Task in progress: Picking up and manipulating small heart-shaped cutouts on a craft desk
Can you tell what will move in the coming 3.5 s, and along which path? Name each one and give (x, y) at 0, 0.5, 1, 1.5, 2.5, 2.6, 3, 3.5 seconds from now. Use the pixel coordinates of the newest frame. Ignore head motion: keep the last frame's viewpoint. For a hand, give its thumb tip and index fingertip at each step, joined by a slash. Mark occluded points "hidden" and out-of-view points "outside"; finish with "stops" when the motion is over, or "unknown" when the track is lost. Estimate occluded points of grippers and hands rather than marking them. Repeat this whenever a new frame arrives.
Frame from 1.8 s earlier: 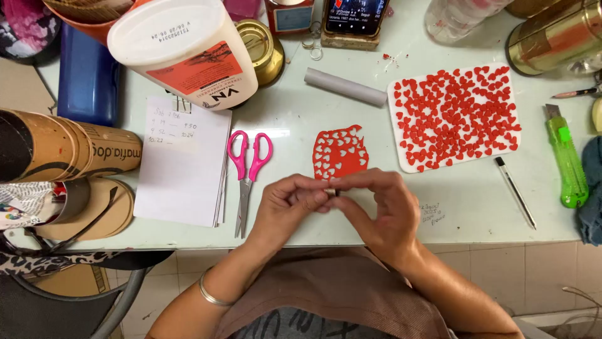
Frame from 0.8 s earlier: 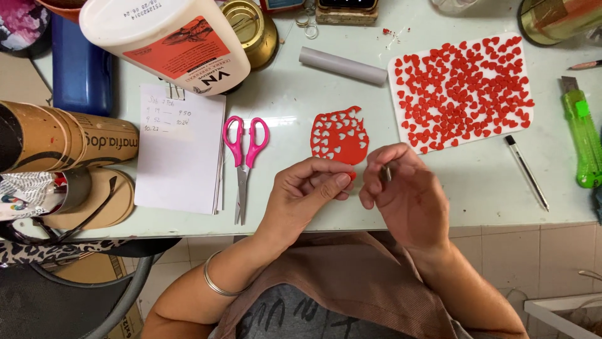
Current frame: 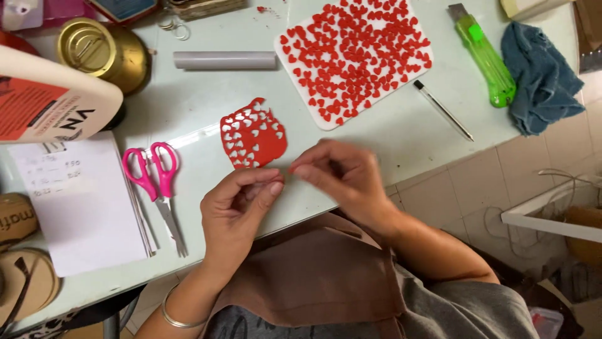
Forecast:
small red heart cutout: (291, 170) (435, 47) (428, 46) hidden hidden hidden hidden hidden
left hand: (278, 187)/(275, 173) (277, 188)/(277, 181) (279, 188)/(281, 184) (267, 185)/(266, 178) (229, 180)/(217, 167) stops
right hand: (296, 174)/(295, 168) (442, 41)/(439, 45) (432, 42)/(434, 43) (446, 36)/(453, 29) (260, 142)/(253, 137) (258, 139)/(260, 142) (261, 136)/(258, 139) (283, 127)/(264, 144)

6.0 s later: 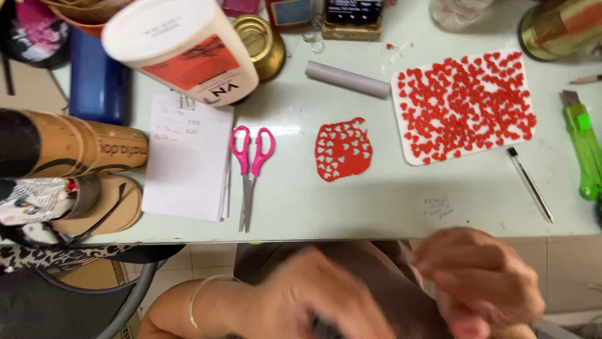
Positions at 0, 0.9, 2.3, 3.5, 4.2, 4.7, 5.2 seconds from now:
small red heart cutout: hidden (371, 191) (515, 147) (512, 135) (517, 138) (512, 135) (521, 132)
right hand: (462, 326)/(448, 294) (392, 193)/(383, 181) (524, 146)/(524, 151) (514, 141)/(521, 141) (523, 139)/(528, 136) (517, 138)/(524, 148) (526, 130)/(532, 136)

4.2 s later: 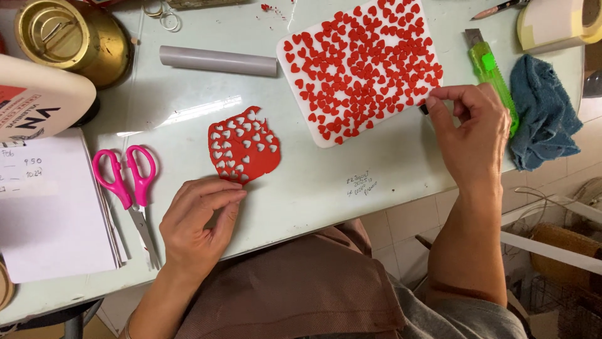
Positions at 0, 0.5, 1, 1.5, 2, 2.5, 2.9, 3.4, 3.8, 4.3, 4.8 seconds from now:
small metal heart cutter: hidden hidden hidden hidden hidden (269, 162) (235, 158) (210, 163) (217, 160) (212, 163) (254, 173)
left hand: (236, 193)/(240, 193) (238, 193)/(242, 192) (238, 192)/(241, 191) (229, 184)/(223, 177) (223, 198)/(214, 181) (215, 205)/(209, 187) (212, 209)/(205, 189) (212, 207)/(204, 191) (211, 207)/(204, 190) (212, 208)/(205, 191) (203, 220)/(187, 206)
right hand: (430, 98)/(434, 94) (425, 97)/(432, 108) (431, 89)/(437, 95) (442, 87)/(446, 81) (317, 170)/(304, 160) (277, 159)/(265, 153) (244, 158)/(235, 148) (220, 162)/(214, 161) (222, 158)/(217, 154) (217, 162)/(211, 159) (256, 174)/(253, 166)

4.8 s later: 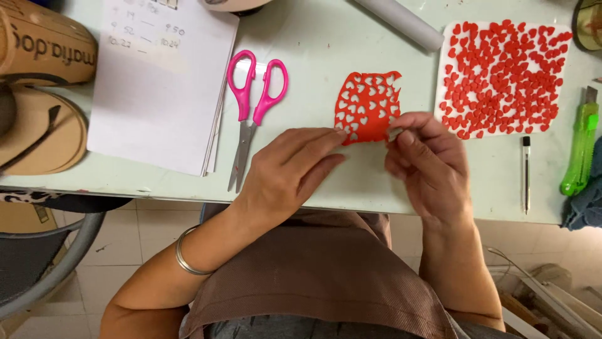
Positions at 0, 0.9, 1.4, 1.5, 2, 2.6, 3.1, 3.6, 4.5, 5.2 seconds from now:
small metal heart cutter: (394, 134) (378, 149) (384, 150) (382, 150) (386, 150) hidden hidden hidden hidden hidden
small red heart cutout: hidden hidden (379, 150) (376, 151) (388, 168) (376, 176) (382, 158) (383, 154) (384, 158) hidden
left hand: (342, 158)/(343, 138) (373, 158)/(378, 141) (366, 160)/(372, 153) (368, 160)/(373, 151) (376, 172)/(386, 170) (373, 188)/(387, 188) (380, 166)/(385, 157) (379, 158)/(380, 153) (380, 157)/(383, 158) (346, 144)/(346, 132)
right hand: (402, 135)/(393, 127) (384, 150)/(373, 147) (400, 149)/(383, 145) (399, 150)/(381, 146) (400, 151)/(385, 146) (385, 174)/(376, 176) (389, 156)/(384, 157) (386, 162)/(394, 147) (391, 158)/(394, 153) (423, 94)/(425, 83)

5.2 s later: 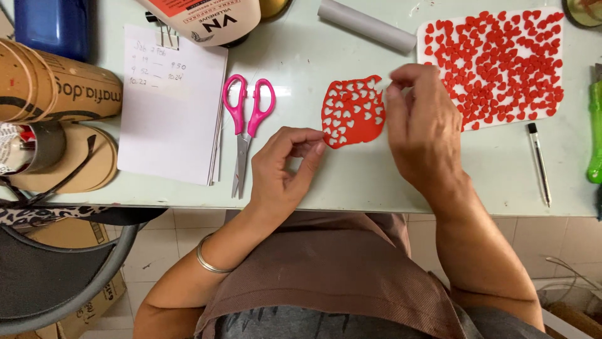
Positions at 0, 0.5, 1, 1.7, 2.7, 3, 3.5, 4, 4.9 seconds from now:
small metal heart cutter: hidden hidden hidden (346, 130) (362, 133) (356, 133) (356, 133) (364, 130) (362, 171)
left hand: (323, 144)/(323, 134) (323, 147)/(323, 139) (317, 148)/(318, 139) (317, 149)/(319, 141) (319, 150)/(322, 144) (320, 150)/(321, 145) (320, 151)/(323, 145) (320, 150)/(320, 145) (343, 185)/(342, 168)
right hand: (392, 92)/(392, 81) (392, 138)/(386, 122) (359, 136)/(347, 127) (350, 131)/(356, 133) (368, 131)/(380, 135) (362, 133)/(370, 138) (362, 133)/(366, 139) (371, 133)/(389, 126) (370, 177)/(384, 160)

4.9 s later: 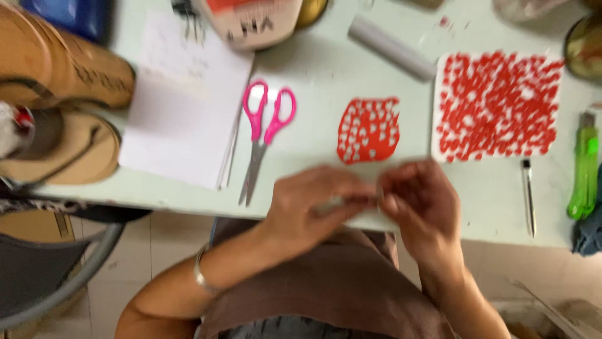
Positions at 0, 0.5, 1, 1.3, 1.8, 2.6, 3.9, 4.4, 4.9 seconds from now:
small metal heart cutter: (379, 192) hidden hidden hidden (393, 202) hidden hidden hidden hidden
small red heart cutout: hidden hidden hidden hidden hidden (386, 188) (454, 135) stops
left hand: (368, 207)/(371, 190) outside outside (398, 310)/(410, 295) (380, 207)/(391, 191) (382, 189)/(387, 181) (419, 304)/(429, 294) unknown
right hand: (389, 200)/(401, 184) (476, 239)/(499, 210) (475, 243)/(503, 227) (447, 282)/(429, 234) (401, 206)/(397, 191) (386, 191)/(389, 184) (459, 138)/(457, 139) (459, 136)/(460, 140) (460, 134)/(462, 132)

